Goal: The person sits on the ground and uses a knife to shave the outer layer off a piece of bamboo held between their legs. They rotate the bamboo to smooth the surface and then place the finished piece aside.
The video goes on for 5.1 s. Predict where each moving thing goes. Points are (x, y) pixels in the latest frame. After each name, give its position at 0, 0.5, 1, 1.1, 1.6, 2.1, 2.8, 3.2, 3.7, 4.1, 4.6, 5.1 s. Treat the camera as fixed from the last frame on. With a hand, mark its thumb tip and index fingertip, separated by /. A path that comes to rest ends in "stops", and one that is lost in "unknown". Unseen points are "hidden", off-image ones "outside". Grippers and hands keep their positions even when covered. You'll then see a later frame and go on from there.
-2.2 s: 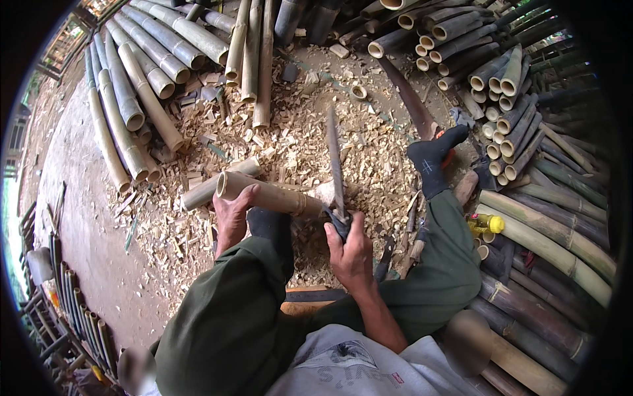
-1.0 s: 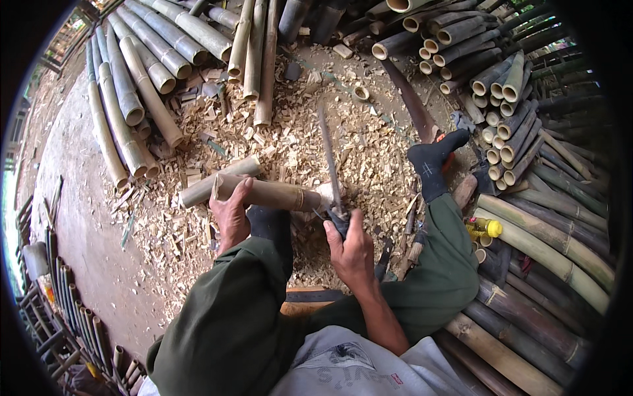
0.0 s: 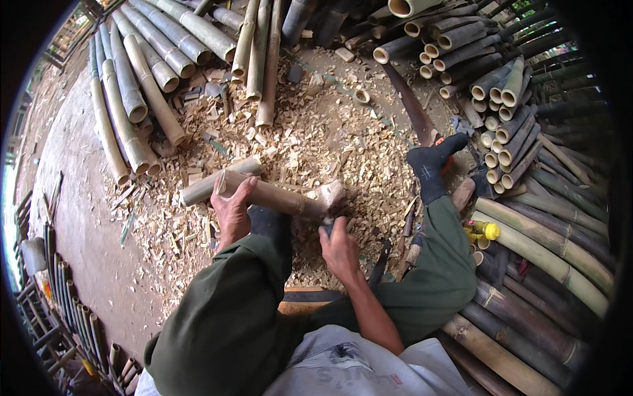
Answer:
large knife with black handle: (324, 203) (321, 194) (327, 182) (342, 174) (342, 197) (318, 193) (334, 171) (333, 174) (351, 193) (358, 189) (330, 180) (279, 197)
left hand: (252, 180)/(234, 169) (255, 180)/(243, 168) (249, 177)/(233, 172) (250, 178)/(232, 172) (258, 173)/(235, 168) (259, 180)/(238, 160) (250, 189)/(236, 173) (247, 183)/(235, 173) (258, 186)/(236, 167) (255, 185)/(238, 171) (253, 206)/(235, 177) (253, 214)/(237, 189)
right hand: (321, 229)/(334, 230) (323, 229)/(338, 226) (327, 227)/(339, 224) (329, 228)/(345, 222) (326, 233)/(338, 228) (322, 228)/(334, 225) (323, 225)/(339, 213) (325, 224)/(338, 216) (324, 227)/(337, 220) (333, 231)/(347, 222) (327, 230)/(340, 222) (301, 238)/(308, 226)

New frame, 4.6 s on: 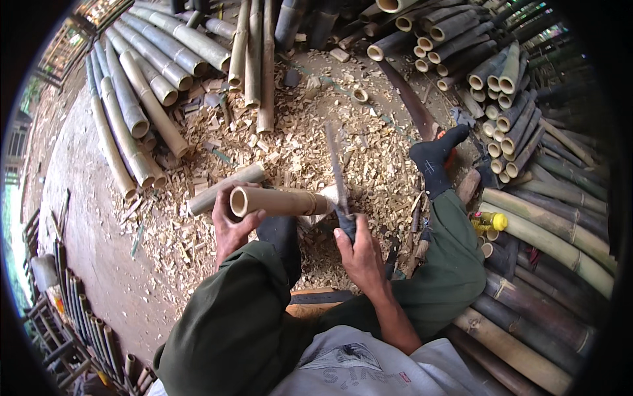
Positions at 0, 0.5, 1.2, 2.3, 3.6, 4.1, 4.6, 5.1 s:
large knife with black handle: (338, 181) (289, 201) (305, 215) (331, 197) (329, 206) (321, 208) (324, 202) (303, 211)
left hand: (263, 211)/(244, 184) (263, 219)/(247, 195) (262, 213)/(238, 199) (291, 223)/(266, 189) (271, 210)/(247, 194) (287, 230)/(262, 199) (284, 223)/(256, 203) (277, 225)/(257, 190)
right hand: (338, 231)/(350, 223) (312, 240)/(318, 228) (316, 236)/(325, 231) (339, 236)/(350, 228) (329, 237)/(341, 231) (319, 237)/(332, 231) (315, 229)/(327, 225) (311, 241)/(326, 234)

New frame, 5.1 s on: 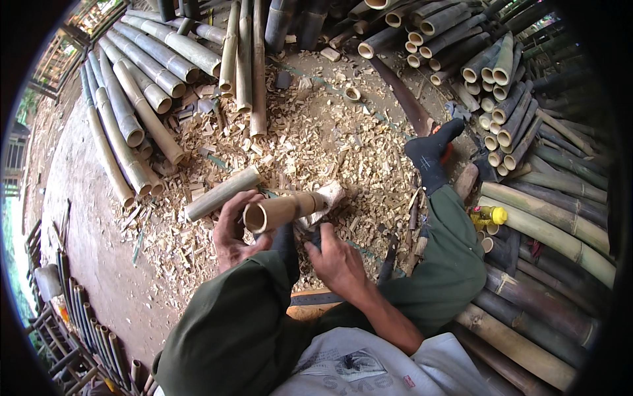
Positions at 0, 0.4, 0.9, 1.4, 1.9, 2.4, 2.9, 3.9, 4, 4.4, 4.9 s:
large knife with black handle: (302, 213) (317, 205) (301, 210) (290, 199) (320, 208) (306, 212) (314, 196) (332, 199) (336, 197) (339, 196) (340, 194)
short tan bamboo tube: (282, 210) (286, 212) (285, 208) (286, 219) (288, 221) (285, 211) (290, 214) (268, 207) (253, 204) (241, 217) (238, 199)
short pale greenish bamboo tube: (223, 193) (223, 193) (223, 193) (223, 193) (223, 193) (223, 193) (223, 193) (223, 193) (223, 193) (230, 183) (229, 179)
left hand: (274, 227)/(254, 194) (276, 234)/(259, 203) (274, 227)/(251, 210) (276, 244)/(261, 216) (276, 247)/(271, 223) (281, 231)/(258, 200) (285, 232)/(261, 204) (257, 213)/(233, 198) (221, 207)/(213, 204) (235, 234)/(210, 189) (237, 226)/(213, 184)
right hand: (310, 243)/(325, 235) (318, 230)/(332, 226) (309, 235)/(322, 227) (317, 240)/(330, 233) (328, 232)/(338, 226) (319, 243)/(332, 235) (319, 229)/(332, 224) (334, 234)/(348, 226) (340, 234)/(352, 224) (337, 234)/(354, 219) (339, 233)/(355, 217)

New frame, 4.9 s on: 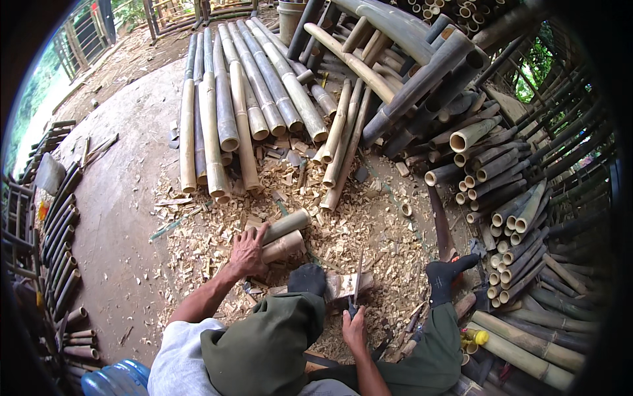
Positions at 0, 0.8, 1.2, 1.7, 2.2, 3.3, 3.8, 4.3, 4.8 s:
large knife with black handle: (357, 282) (363, 277) (363, 248) (387, 266) stops
short tan bamboo tube: (279, 247) (300, 169) stops
short pale greenish bamboo tube: (279, 228) (284, 165) stops
short dark bamboo tube: hidden hidden hidden hidden hidden hidden hidden (456, 373) (491, 390)
left hand: (264, 269)/(265, 224) (329, 283)/(327, 271) (321, 274)/(317, 266) (321, 260)/(322, 250) (344, 207)/(347, 195) (344, 250)/(345, 240) (315, 292)/(317, 287) (300, 272)/(302, 266) (300, 272)/(303, 268)
right hand: (346, 312)/(363, 305) (347, 306)/(356, 306) (366, 283)/(375, 280) (380, 301)/(386, 294) (428, 344)/(458, 340) (417, 339)/(450, 323) (507, 351)/(506, 351) (465, 362)/(464, 371) (495, 381)/(493, 385)

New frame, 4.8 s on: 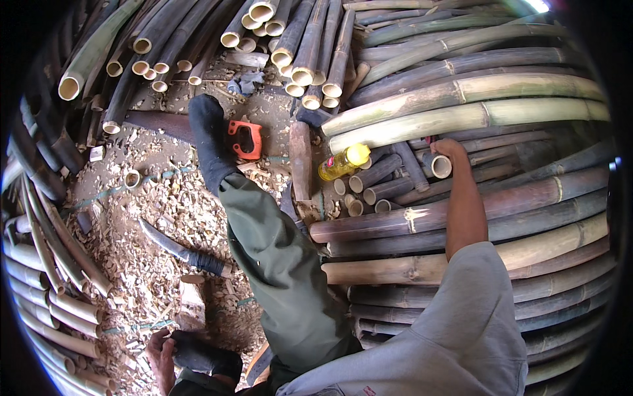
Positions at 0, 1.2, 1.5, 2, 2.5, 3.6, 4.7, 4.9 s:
short dark bamboo tube: (435, 161) (424, 163) (411, 133) (114, 304) (134, 384) (145, 379) (123, 335) (92, 344)
short dark purplish bamboo tube: hidden hidden hidden hidden (400, 163) (405, 174) (140, 294) (134, 300)
left hand: (170, 343)/(167, 333) (139, 336)/(134, 326) (154, 308)/(96, 255) (144, 323)/(116, 307) (163, 376)/(146, 371) (161, 376)/(147, 372) (120, 336)/(119, 328) (87, 336)/(91, 339)
right hand: (427, 151)/(430, 154) (452, 150)/(451, 148) (473, 123)/(476, 135) (360, 187)/(371, 190) (403, 175)/(397, 165) (408, 183)/(399, 169) (122, 251)/(135, 237) (115, 278)/(129, 255)

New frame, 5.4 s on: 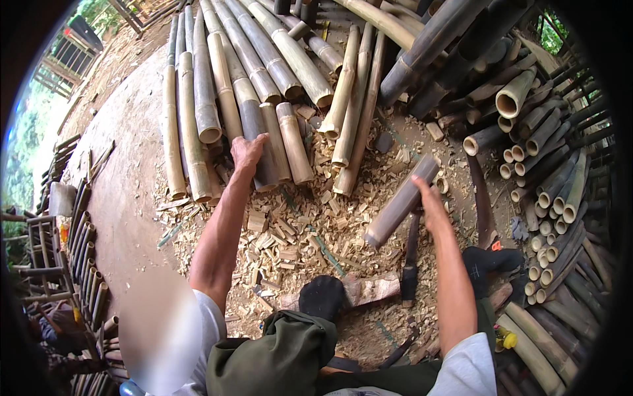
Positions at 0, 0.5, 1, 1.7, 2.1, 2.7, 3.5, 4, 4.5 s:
large knife with black handle: (411, 255) (411, 255) (412, 254) (408, 294) (386, 284) (381, 288) (377, 283) (388, 280) (398, 283)
short dark bamboo tube: (258, 146) (256, 145) (301, 202) (332, 261) (329, 263) (333, 264) (337, 264) (339, 268) (333, 262)
short dark purplish bamboo tube: (402, 202) (405, 183) stops
left hand: (267, 137)/(250, 143) (263, 135)/(249, 141) (298, 197)/(298, 187) (314, 239)/(307, 232) (320, 241)/(307, 231) (324, 247)/(319, 233) (334, 254)/(329, 238) (335, 259)/(333, 239) (327, 241)/(319, 233)
right hand: (413, 178)/(423, 184) (419, 268)/(428, 265) (398, 297)/(420, 279) (378, 321)/(391, 311) (372, 318)/(388, 309) (371, 310)/(383, 307) (370, 309)/(381, 307) (375, 312)/(385, 310) (378, 314)/(388, 313)

